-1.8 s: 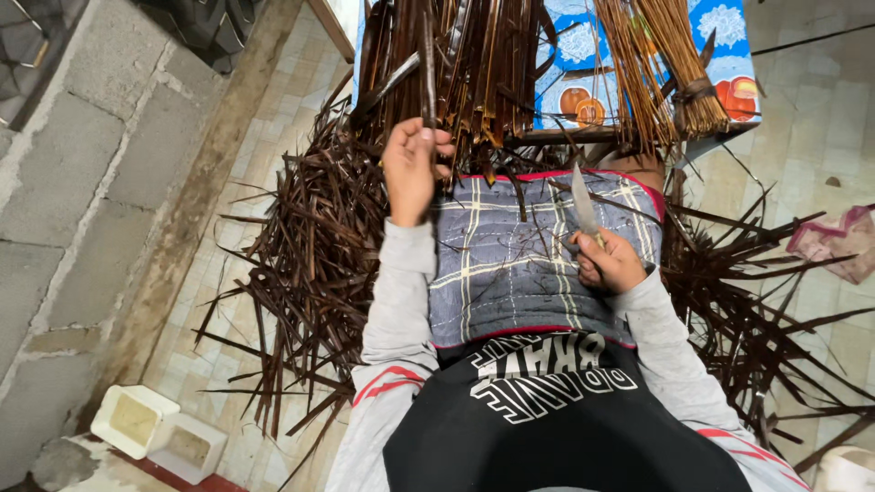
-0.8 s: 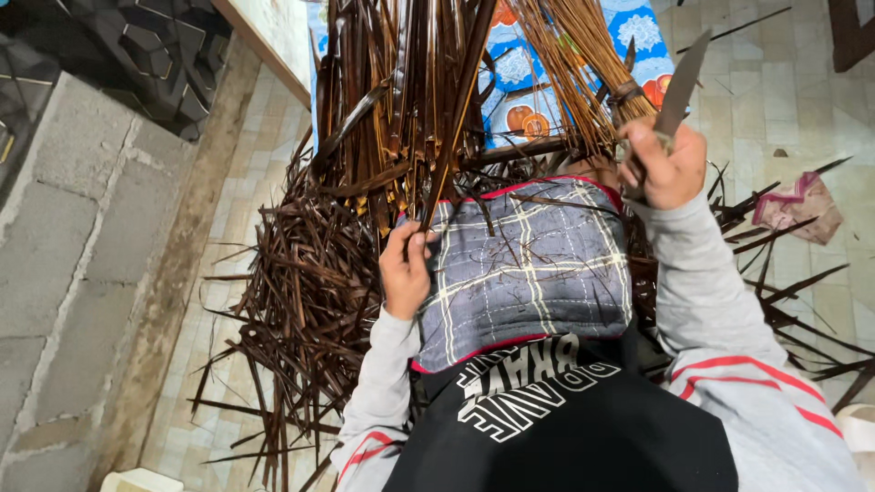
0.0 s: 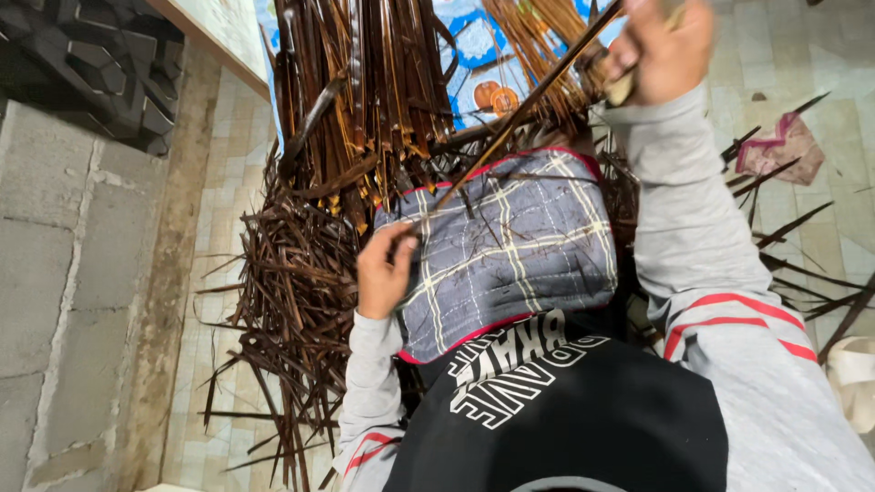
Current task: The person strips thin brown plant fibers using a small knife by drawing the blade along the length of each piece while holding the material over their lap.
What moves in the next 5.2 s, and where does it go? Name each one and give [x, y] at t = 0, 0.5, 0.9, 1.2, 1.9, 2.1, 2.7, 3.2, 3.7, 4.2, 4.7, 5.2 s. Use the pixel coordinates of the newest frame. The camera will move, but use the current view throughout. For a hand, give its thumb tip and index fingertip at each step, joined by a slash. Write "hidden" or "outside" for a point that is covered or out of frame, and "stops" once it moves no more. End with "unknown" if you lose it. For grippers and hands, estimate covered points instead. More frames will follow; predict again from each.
small knife: [645, 55] [710, 51] [685, 64] [633, 79] [496, 224] [500, 219] [520, 214] [517, 223] [505, 238] [521, 225] [540, 219] [563, 214]
brown palm leaflet with thin midrib: [544, 89] [542, 96] [545, 98] [542, 104] [481, 120] [512, 130] [557, 118] [558, 120] [573, 128] [588, 134] [581, 142] [584, 152]
left hand: [412, 240]/[410, 226] [360, 213]/[361, 207] [391, 205]/[393, 198] [432, 214]/[439, 216] [449, 208]/[456, 191] [459, 215]/[467, 202] [469, 226]/[477, 207] [480, 230]/[475, 201] [476, 232]/[478, 220] [477, 242]/[483, 231] [472, 254]/[478, 246] [465, 275]/[473, 267]
right hand: outside/[652, 3] outside/[739, 12] outside/[727, 11] [641, 17]/[651, 39] [490, 226]/[483, 236] [497, 224]/[481, 192] [513, 225]/[505, 186] [510, 223]/[503, 199] [504, 239]/[493, 199] [524, 227]/[505, 189] [537, 218]/[516, 186] [559, 201]/[543, 187]

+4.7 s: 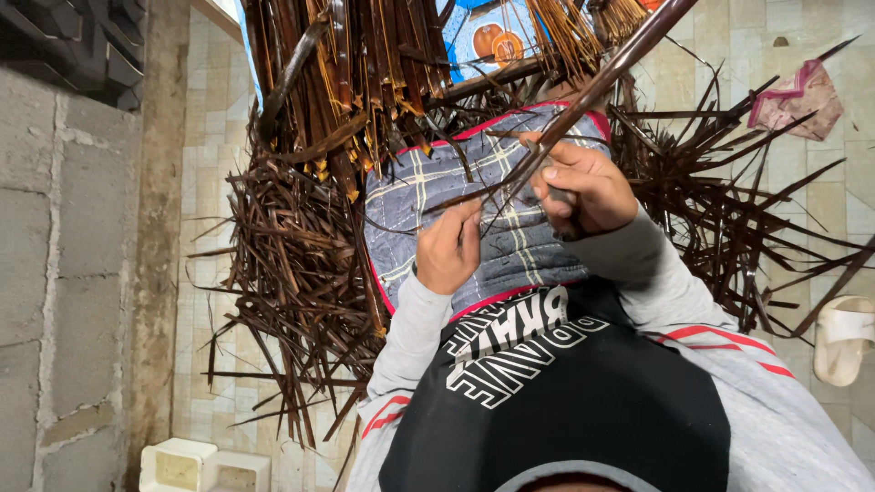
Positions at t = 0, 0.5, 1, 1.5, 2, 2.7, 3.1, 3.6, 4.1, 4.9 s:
small knife: [551, 175] [575, 169] [584, 159] [621, 132] [638, 118] [674, 105] [720, 88] [641, 128] [556, 184] [796, 131]
brown palm leaflet with thin midrib: [602, 85] [603, 96] [593, 107] [593, 123] [600, 113] [593, 125] [590, 125] [479, 100] [480, 87] [438, 70]
dark brown leaf blade strip: hidden hidden hidden hidden hidden [619, 109] [668, 121] [629, 170] [499, 177] [802, 100]
left hand: [475, 214]/[482, 205] [468, 236]/[475, 227] [445, 255]/[453, 244] [422, 265]/[428, 256] [410, 266]/[412, 257] [384, 263]/[383, 256] [372, 259]/[371, 252] [391, 232]/[390, 224] [408, 210]/[407, 204] [404, 204]/[401, 197]
right hand: [548, 173]/[525, 137] [572, 154]/[554, 138] [578, 144]/[567, 134] [619, 120]/[600, 91] [631, 105]/[616, 78] [674, 85]/[666, 56] [729, 60]/[722, 35] [684, 179]/[666, 69] [533, 214]/[532, 150] [768, 120]/[813, 84]

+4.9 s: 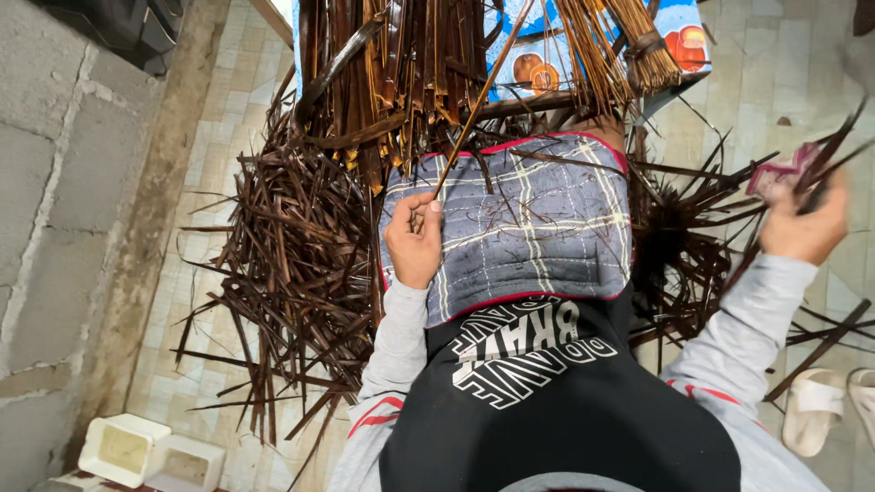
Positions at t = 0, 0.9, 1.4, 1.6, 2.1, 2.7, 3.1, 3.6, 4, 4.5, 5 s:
small knife: [807, 198] [558, 180] [542, 193] [532, 199] [535, 211] [551, 203] [530, 209] [554, 205] [584, 184] [536, 219] [579, 195]
brown palm leaflet with thin midrib: [489, 85] [566, 102] [553, 99] [506, 96] [577, 113] [582, 119] [574, 111] [590, 129] [595, 132] [589, 122] [616, 132]
left hand: [433, 205]/[430, 199] [520, 200]/[521, 186] [510, 197]/[517, 186] [493, 192]/[496, 181] [512, 204]/[517, 194] [518, 206]/[525, 199] [507, 202]/[513, 197] [509, 214]/[520, 211] [516, 226]/[524, 222] [505, 218]/[514, 212] [497, 235]/[506, 233]
right hand: [781, 184]/[827, 158] [543, 185]/[530, 157] [541, 186]/[521, 160] [532, 197]/[522, 165] [527, 209]/[512, 181] [549, 191]/[535, 171] [525, 216]/[510, 186] [550, 200]/[538, 172] [580, 173]/[572, 146] [530, 214]/[518, 187] [577, 184]/[565, 159]

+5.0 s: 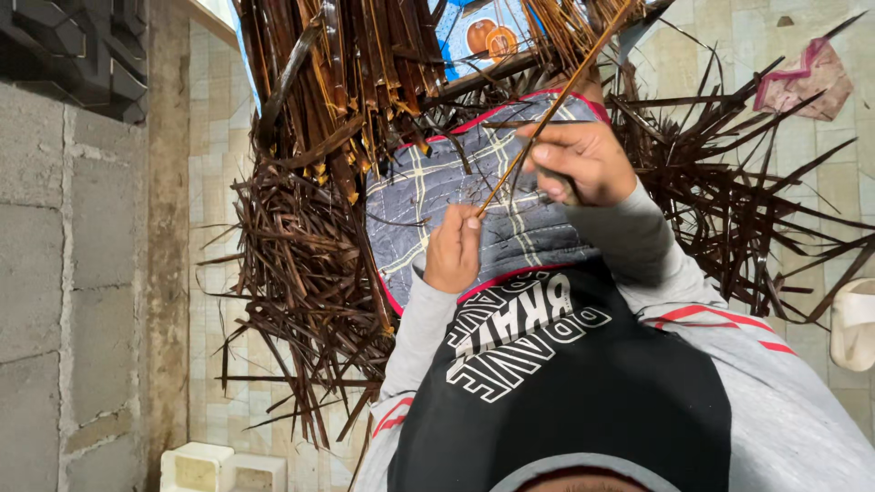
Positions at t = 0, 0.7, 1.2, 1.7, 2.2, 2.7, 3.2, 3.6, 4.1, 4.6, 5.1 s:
small knife: [544, 164] [543, 167] [509, 194] [529, 186] [546, 175] [571, 165] [587, 150] [614, 136] [551, 182] [569, 182] [601, 160]
brown palm leaflet with thin midrib: [570, 89] [588, 74] [580, 75] [595, 93] [589, 97] [586, 108] [584, 112] [591, 102] [625, 89] [622, 98] [603, 104]
left hand: [471, 220]/[481, 216] [467, 192]/[475, 180] [472, 203]/[482, 187] [463, 220]/[475, 200] [455, 233]/[469, 217] [445, 244]/[459, 229] [425, 254]/[440, 241] [424, 226]/[432, 212] [477, 184]/[485, 170] [455, 200]/[463, 189] [447, 216]/[454, 208]
right hand: [539, 153]/[521, 129] [536, 144]/[528, 106] [508, 202]/[485, 154] [528, 185]/[503, 152] [543, 175]/[521, 142] [566, 155]/[549, 116] [585, 135]/[569, 100] [608, 112]/[603, 74] [544, 163]/[525, 132] [554, 163]/[535, 131] [588, 132]/[571, 142]

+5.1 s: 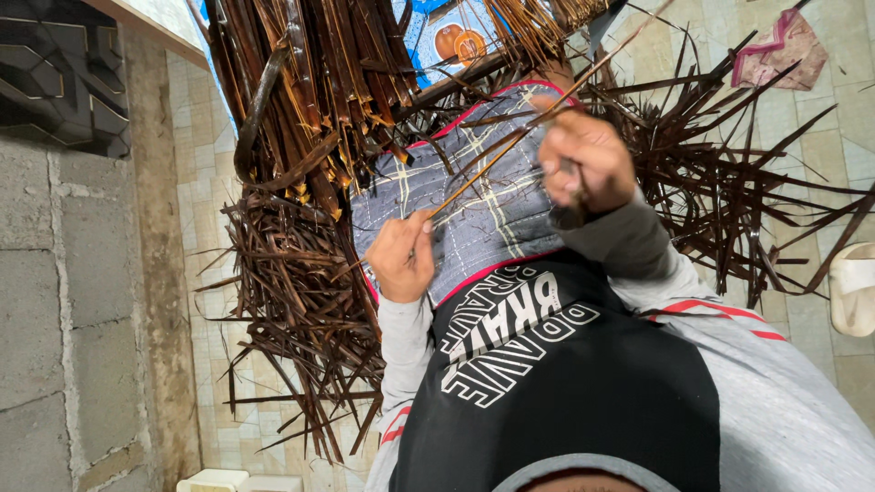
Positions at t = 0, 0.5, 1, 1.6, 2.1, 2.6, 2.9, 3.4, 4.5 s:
small knife: [567, 157] [595, 129] [533, 178] [585, 139] [614, 122] [587, 147] [622, 120] [588, 135] [579, 140]
brown palm leaflet with thin midrib: [563, 102] [561, 106] [563, 106] [561, 113] [551, 120] [553, 117] [551, 120] [518, 109] [487, 107]
left hand: [426, 224]/[432, 216] [398, 239]/[407, 232] [402, 232]/[409, 226] [386, 244]/[393, 236] [366, 252]/[373, 245] [377, 251]/[385, 245] [369, 253]/[378, 251] [388, 232]/[392, 221] [403, 201]/[408, 191]
right hand: [553, 130]/[536, 142] [589, 109]/[577, 73] [523, 172]/[500, 135] [582, 126]/[565, 87] [611, 105]/[598, 66] [581, 127]/[567, 85] [616, 104]/[604, 61] [582, 119]/[573, 69] [584, 82]/[573, 60]

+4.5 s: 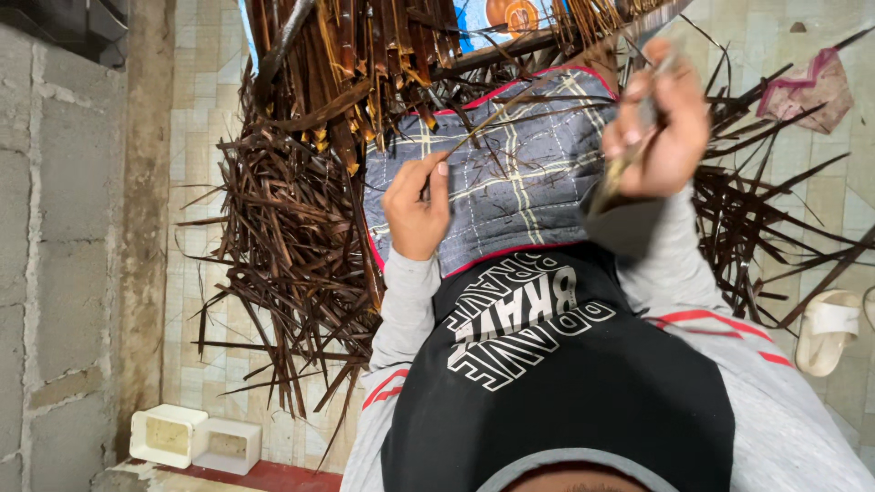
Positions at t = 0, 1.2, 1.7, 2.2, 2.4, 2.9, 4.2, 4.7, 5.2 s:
small knife: [638, 134] [509, 186] [526, 176] [537, 170] [581, 141] [531, 178] [547, 170] [597, 151] [555, 174]
brown palm leaflet with thin midrib: [554, 79] [581, 91] [563, 87] [577, 86] [577, 90] [595, 86] [601, 83] [599, 83] [614, 94]
left hand: [441, 164]/[448, 154] [479, 173]/[488, 162] [477, 180]/[483, 166] [479, 184]/[487, 171] [463, 194]/[470, 180] [467, 189]/[476, 176] [497, 163]/[506, 150] [483, 187]/[495, 176] [477, 184]/[488, 174]
right hand: [662, 73]/[654, 47] [506, 183]/[486, 153] [524, 159]/[504, 130] [536, 155]/[517, 128] [577, 118]/[558, 89] [532, 171]/[512, 134] [549, 158]/[535, 120] [591, 132]/[578, 84] [554, 159]/[527, 127]

